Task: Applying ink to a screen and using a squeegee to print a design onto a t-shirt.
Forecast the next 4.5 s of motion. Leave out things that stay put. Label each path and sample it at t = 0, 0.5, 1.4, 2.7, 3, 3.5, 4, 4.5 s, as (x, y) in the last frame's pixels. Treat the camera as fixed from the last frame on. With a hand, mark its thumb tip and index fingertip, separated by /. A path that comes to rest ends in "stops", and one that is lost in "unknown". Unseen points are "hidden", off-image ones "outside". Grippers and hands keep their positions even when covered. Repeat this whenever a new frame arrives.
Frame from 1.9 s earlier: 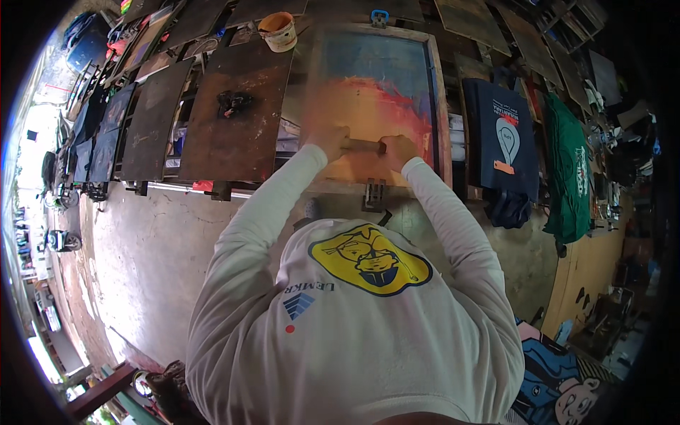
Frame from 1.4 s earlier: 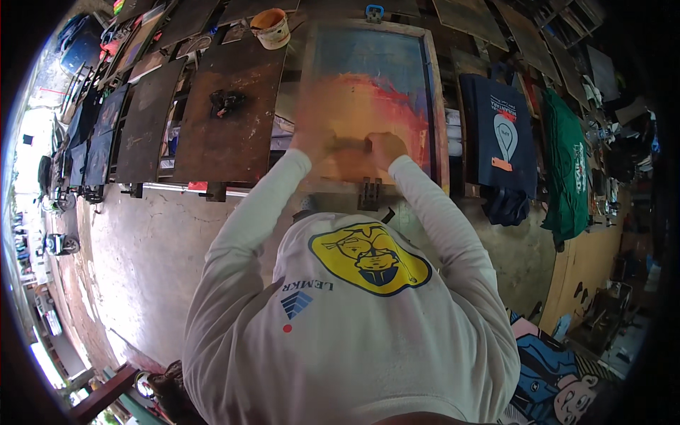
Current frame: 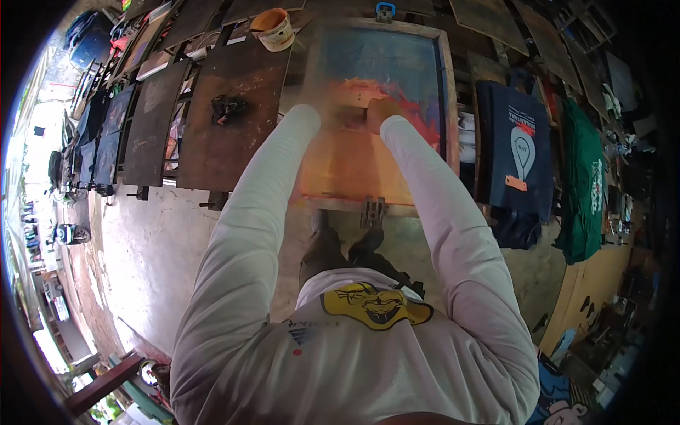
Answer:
wooden squeegee: (351, 114) (351, 145) (358, 153) (355, 150) (349, 178) (356, 157) (355, 108) (355, 148)
left hand: (350, 126)/(350, 101) (342, 152)/(331, 133) (342, 162)/(337, 147) (337, 156)/(333, 140) (332, 177)/(329, 163) (340, 167)/(334, 151) (347, 121)/(340, 100) (339, 150)/(333, 138)
right hand: (353, 128)/(370, 115) (369, 150)/(377, 147) (365, 168)/(381, 159) (364, 161)/(376, 152) (358, 185)/(373, 175) (367, 165)/(379, 154) (370, 119)/(378, 109) (369, 154)/(379, 146)

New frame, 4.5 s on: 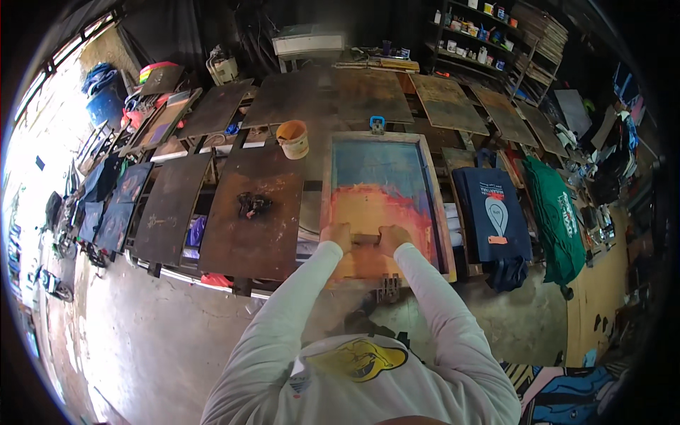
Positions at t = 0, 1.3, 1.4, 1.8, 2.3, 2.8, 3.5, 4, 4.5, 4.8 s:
wooden squeegee: (364, 239) (361, 200) (363, 199) (362, 236) (363, 257) (360, 200) (360, 255) (378, 259) (407, 231) (371, 227)
left hand: (352, 242)/(345, 233) (358, 210)/(349, 193) (360, 210)/(351, 194) (349, 242)/(343, 227) (346, 264)/(343, 245) (354, 206)/(348, 189) (342, 257)/(341, 243) (366, 261)/(363, 234) (330, 282)/(323, 278) (323, 275)/(319, 270)
right hand: (376, 243)/(383, 236) (371, 208)/(377, 200) (372, 207)/(380, 201) (373, 242)/(381, 233) (371, 264)/(382, 255) (370, 207)/(375, 199) (371, 262)/(379, 251) (389, 268)/(398, 264) (407, 248)/(406, 241) (370, 244)/(371, 235)

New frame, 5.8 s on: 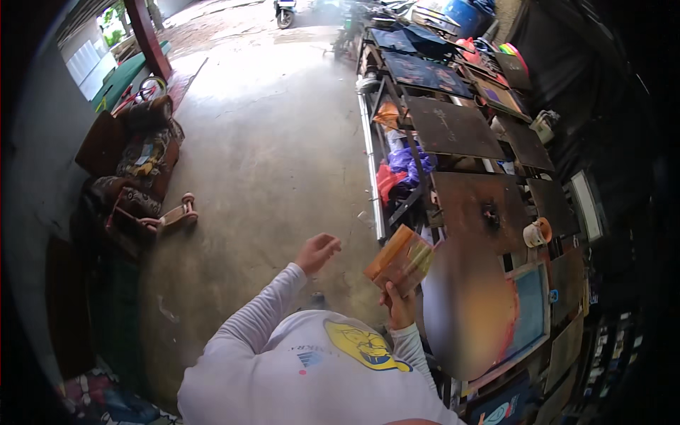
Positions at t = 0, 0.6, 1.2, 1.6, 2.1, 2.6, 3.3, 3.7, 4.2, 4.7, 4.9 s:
wooden squeegee: (401, 260) (422, 298) (488, 376) (494, 373) (498, 361) (487, 349) (491, 350) (482, 347) (493, 328) (495, 323) (490, 310)
left hand: (337, 242)/(339, 243) (352, 271)/(385, 278) (428, 335)/(433, 341) (495, 344)/(496, 342) (516, 359)/(516, 362) (509, 353)/(499, 350) (516, 354)/(508, 351) (504, 351)/(496, 349) (519, 325)/(514, 325) (518, 319)/(512, 319) (513, 310)/(510, 311)
right hand: (389, 283)/(391, 276) (407, 323)/(411, 309) (475, 384)/(473, 379) (482, 376)/(476, 376) (486, 358)/(484, 367) (480, 345)/(475, 351) (482, 347)/(476, 354) (479, 345)/(472, 352) (481, 328)/(477, 334) (492, 323)/(488, 329) (480, 315)/(475, 321)

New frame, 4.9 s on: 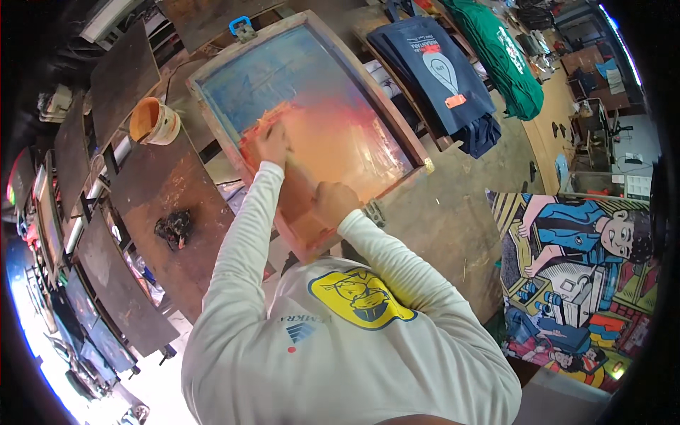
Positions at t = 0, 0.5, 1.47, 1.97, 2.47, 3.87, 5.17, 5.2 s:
wooden squeegee: (300, 177) (291, 152) (297, 169) (272, 123) (298, 121) (271, 115) (275, 124) (278, 129)
left hand: (282, 122)/(287, 129) (284, 158)/(271, 145) (287, 174)/(278, 168) (276, 139)/(261, 129) (277, 133)/(270, 135) (267, 137)/(249, 128) (266, 137)/(258, 132) (264, 138)/(259, 134)
right hand: (315, 200)/(324, 198) (315, 149)/(314, 141) (321, 161)/(314, 146) (285, 129)/(272, 114) (273, 131)/(262, 127) (289, 119)/(293, 103) (296, 118)/(294, 112) (297, 120)/(296, 114)

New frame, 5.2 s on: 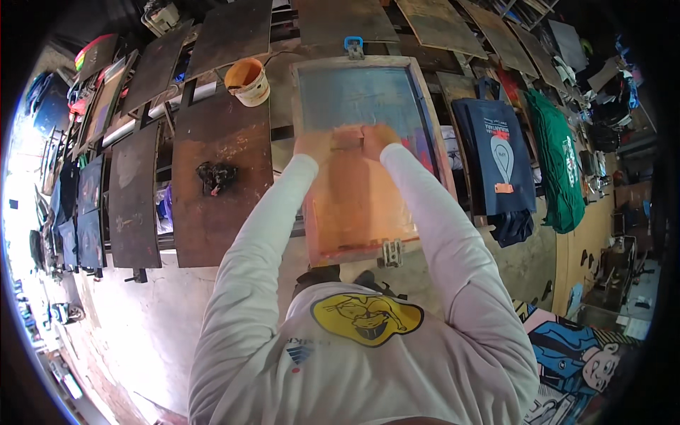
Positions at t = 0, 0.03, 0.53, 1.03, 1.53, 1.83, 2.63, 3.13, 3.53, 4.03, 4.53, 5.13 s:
wooden squeegee: (346, 139) (347, 144) (347, 161) (349, 186) (356, 133) (365, 188) (360, 211) (347, 165) (350, 167) (346, 193) (343, 137) (354, 180)
left hand: (334, 145)/(329, 139) (332, 146)/(329, 141) (341, 172)/(329, 162) (331, 194)/(324, 184) (346, 142)/(339, 137) (348, 200)/(341, 184) (350, 221)/(340, 207) (348, 175)/(335, 162) (345, 175)/(334, 157) (337, 199)/(325, 191) (338, 153)/(324, 138) (343, 185)/(330, 174)
right hand: (365, 142)/(366, 138) (365, 145)/(367, 140) (365, 162)/(370, 157) (366, 187)/(369, 180) (374, 134)/(373, 131) (379, 190)/(383, 183) (380, 214)/(382, 206) (366, 167)/(371, 161) (359, 173)/(368, 164) (363, 191)/(367, 185) (361, 139)/(363, 131) (375, 177)/(376, 175)

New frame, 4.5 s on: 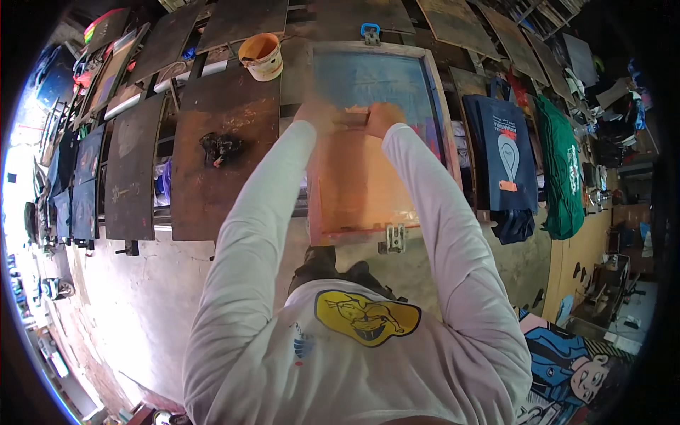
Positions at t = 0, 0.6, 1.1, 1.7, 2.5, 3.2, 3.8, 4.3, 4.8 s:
wooden squeegee: (354, 118) (363, 161) (368, 196) (362, 171) (364, 146) (350, 175) (353, 138) (356, 131) (363, 188)
left hand: (348, 132)/(335, 117) (351, 164)/(339, 152) (353, 204)/(344, 190) (345, 181)/(339, 167) (359, 155)/(348, 139) (342, 186)/(348, 170) (351, 146)/(337, 132) (352, 145)/(337, 134) (356, 197)/(339, 187)
right hand: (372, 122)/(374, 114) (383, 160)/(384, 158) (388, 201)/(391, 195) (383, 175)/(386, 171) (376, 153)/(385, 150) (363, 179)/(374, 171) (366, 138)/(370, 131) (374, 136)/(373, 132) (382, 182)/(384, 178)

